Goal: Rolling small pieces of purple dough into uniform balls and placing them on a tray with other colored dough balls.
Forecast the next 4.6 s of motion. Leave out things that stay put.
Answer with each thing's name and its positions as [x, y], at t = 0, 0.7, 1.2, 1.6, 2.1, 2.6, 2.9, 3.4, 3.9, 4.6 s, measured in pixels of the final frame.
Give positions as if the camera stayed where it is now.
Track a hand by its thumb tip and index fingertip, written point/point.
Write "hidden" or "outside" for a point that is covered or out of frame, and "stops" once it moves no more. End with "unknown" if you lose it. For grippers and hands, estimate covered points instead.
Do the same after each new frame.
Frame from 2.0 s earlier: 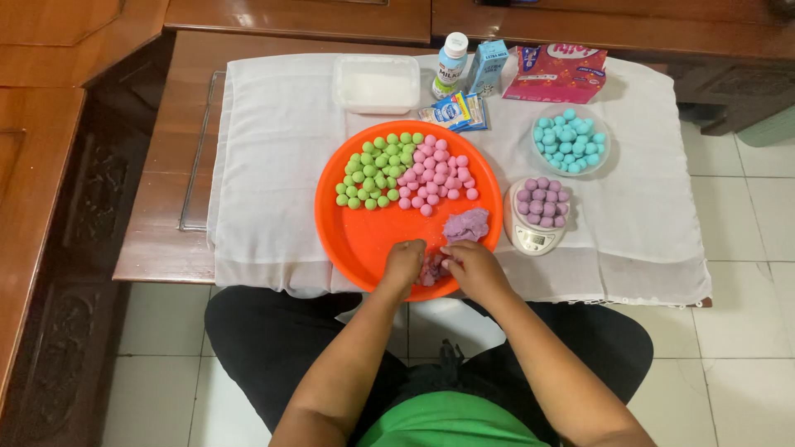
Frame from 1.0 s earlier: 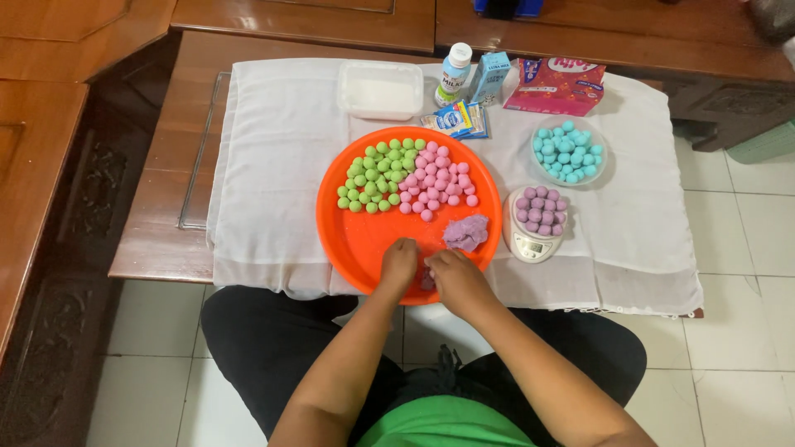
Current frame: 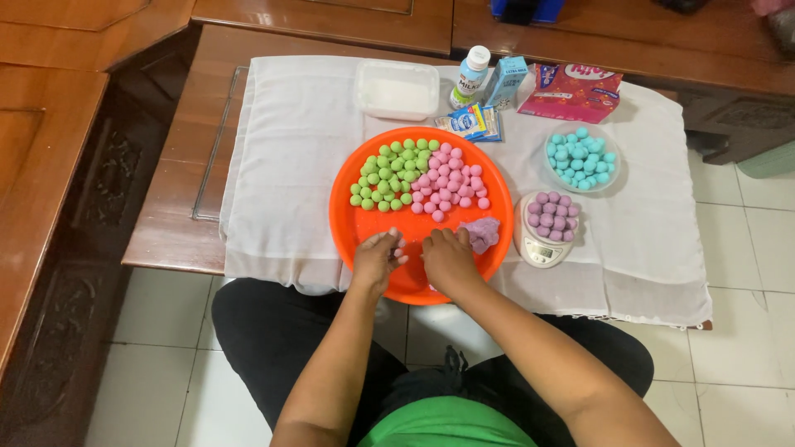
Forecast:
small piece of purple dough: [397, 251] [395, 251] [392, 249] [387, 252] [425, 261] [432, 261] [417, 262] [426, 258] [432, 259] [431, 242]
left hand: [394, 229]/[398, 236] [392, 228]/[396, 235] [391, 230]/[393, 230] [377, 229]/[388, 241] [414, 232]/[419, 252] [429, 251]/[434, 241] [411, 229]/[424, 239] [415, 234]/[427, 254] [425, 246]/[433, 248] [422, 222]/[438, 229]
right hand: [420, 255]/[429, 254] [420, 248]/[415, 235] [410, 279]/[408, 282] [428, 278]/[425, 275] [438, 261]/[448, 264] [446, 265]/[446, 259] [437, 262]/[452, 266] [444, 264]/[443, 261] [443, 267]/[445, 260] [456, 245]/[450, 232]

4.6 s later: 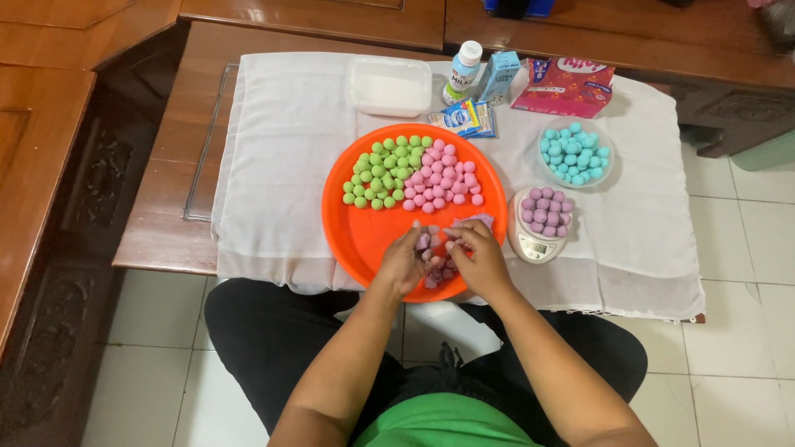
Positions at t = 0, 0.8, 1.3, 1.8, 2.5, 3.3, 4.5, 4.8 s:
small piece of purple dough: [425, 242] [436, 255] [452, 261] [435, 264] [437, 262] [441, 260] [441, 253] [447, 252]
left hand: [417, 222]/[433, 229] [424, 233]/[441, 258] [408, 233]/[419, 259] [426, 241]/[428, 240] [349, 220]/[361, 240] [431, 247]/[433, 238] [434, 232]/[444, 254] [430, 232]/[440, 256]
right hand: [451, 244]/[445, 232] [437, 259]/[433, 254] [459, 263]/[453, 265] [441, 269]/[451, 270] [393, 251]/[391, 242] [449, 265]/[452, 266] [442, 259]/[440, 253] [448, 254]/[442, 248]

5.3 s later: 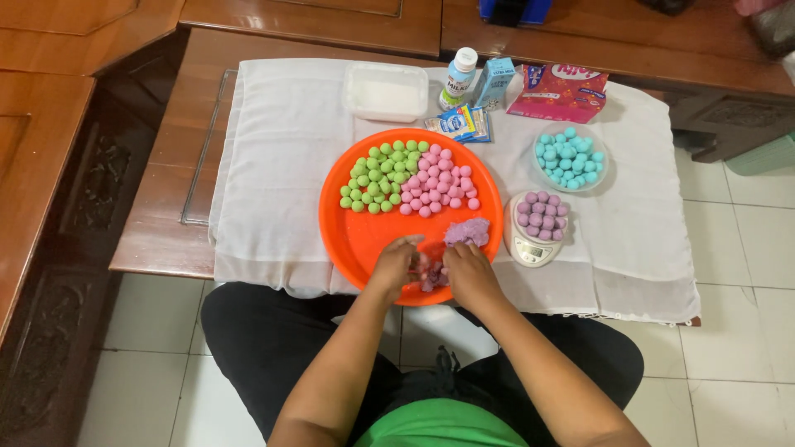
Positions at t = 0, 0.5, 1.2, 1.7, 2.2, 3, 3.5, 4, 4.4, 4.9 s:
small piece of purple dough: [435, 266] [416, 253] [419, 263] [413, 261] [431, 253] [440, 239] stops
left hand: [413, 243]/[421, 238] [413, 239]/[412, 233] [415, 247]/[421, 245] [410, 229]/[413, 248] [418, 227]/[435, 250] [433, 227]/[438, 241] [439, 239]/[438, 247] [432, 228]/[438, 246] [440, 234]/[442, 246] [434, 231]/[435, 239]
right hand: [442, 269]/[450, 267] [442, 269]/[449, 267] [440, 274]/[448, 264] [442, 270]/[445, 259] [430, 267]/[433, 239] [435, 247]/[437, 227] [441, 248]/[439, 238] [434, 242]/[434, 225] [439, 247]/[441, 234] [436, 249]/[442, 228]

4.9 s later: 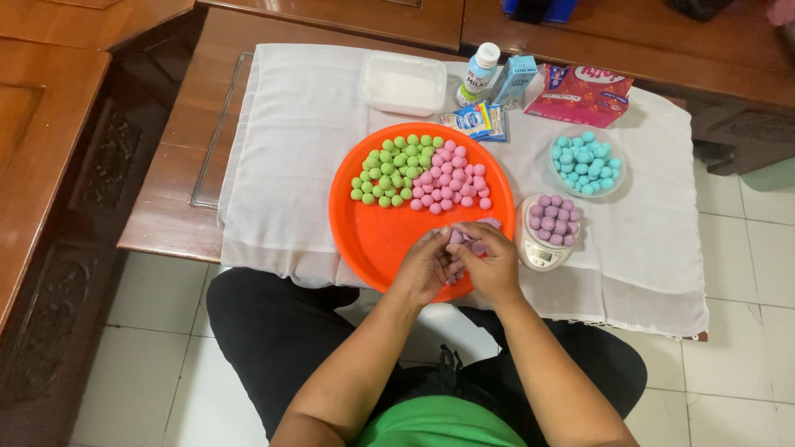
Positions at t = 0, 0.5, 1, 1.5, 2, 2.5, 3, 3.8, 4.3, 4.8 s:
left hand: [447, 230]/[447, 238] [450, 234]/[445, 243] [445, 236]/[446, 242] [447, 231]/[448, 244] [450, 238]/[449, 247] [441, 224]/[446, 240] [451, 235]/[451, 246] [451, 226]/[456, 245] [440, 222]/[452, 243] [455, 229]/[465, 249]

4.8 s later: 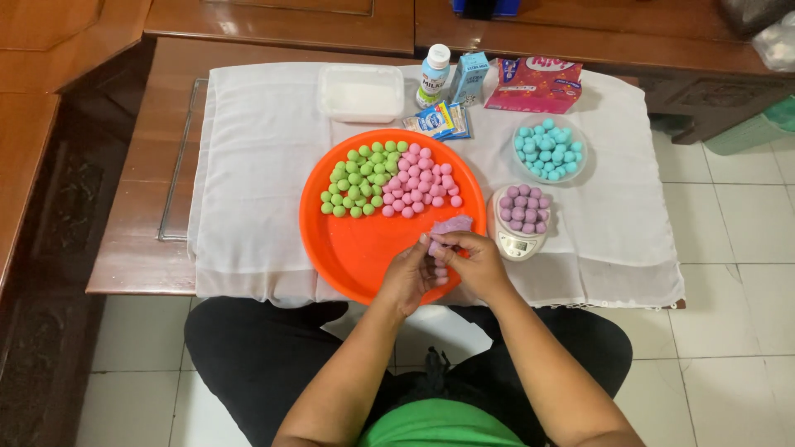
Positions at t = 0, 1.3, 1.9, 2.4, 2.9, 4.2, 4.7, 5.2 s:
small piece of purple dough: [437, 247] [425, 269] [419, 276] [410, 259] [411, 257] [419, 262] stops
left hand: [425, 234]/[437, 252] [417, 242]/[416, 259] [411, 245]/[411, 260] [410, 228]/[421, 248] [406, 243]/[421, 251] [409, 236]/[419, 252] [413, 243]/[421, 269] [416, 260]/[420, 258]
right hand: [433, 255]/[435, 240] [439, 283]/[435, 262] [439, 282]/[438, 279] [417, 271]/[408, 253] [428, 262]/[431, 263] [424, 275]/[414, 260] [422, 265]/[422, 256] [432, 260]/[435, 269]

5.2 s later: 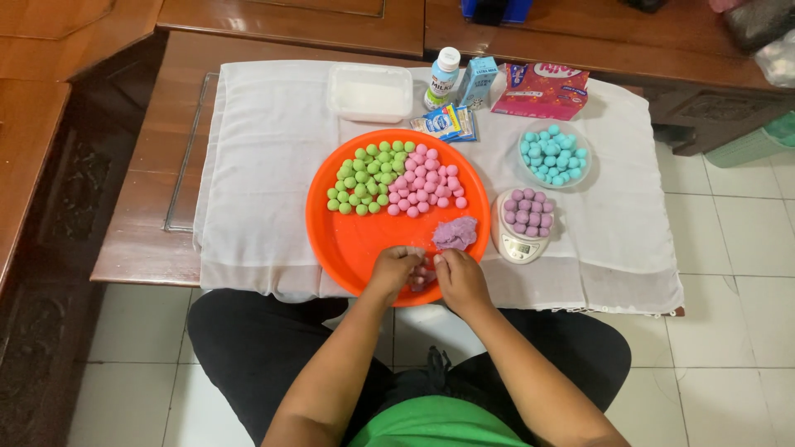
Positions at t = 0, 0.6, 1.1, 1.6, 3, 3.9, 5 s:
small piece of purple dough: [429, 262] [412, 268] hidden hidden hidden hidden hidden
left hand: [420, 259]/[424, 257] [370, 230]/[377, 233] [358, 227]/[372, 249] [391, 228]/[409, 240] [395, 241]/[406, 239] [403, 242]/[414, 243] [406, 241]/[413, 245]
right hand: [436, 258]/[439, 268] [416, 269]/[412, 260] [410, 286]/[404, 287] [419, 263]/[435, 272] [521, 223]/[526, 209] [434, 266]/[434, 247] [424, 269]/[424, 259]

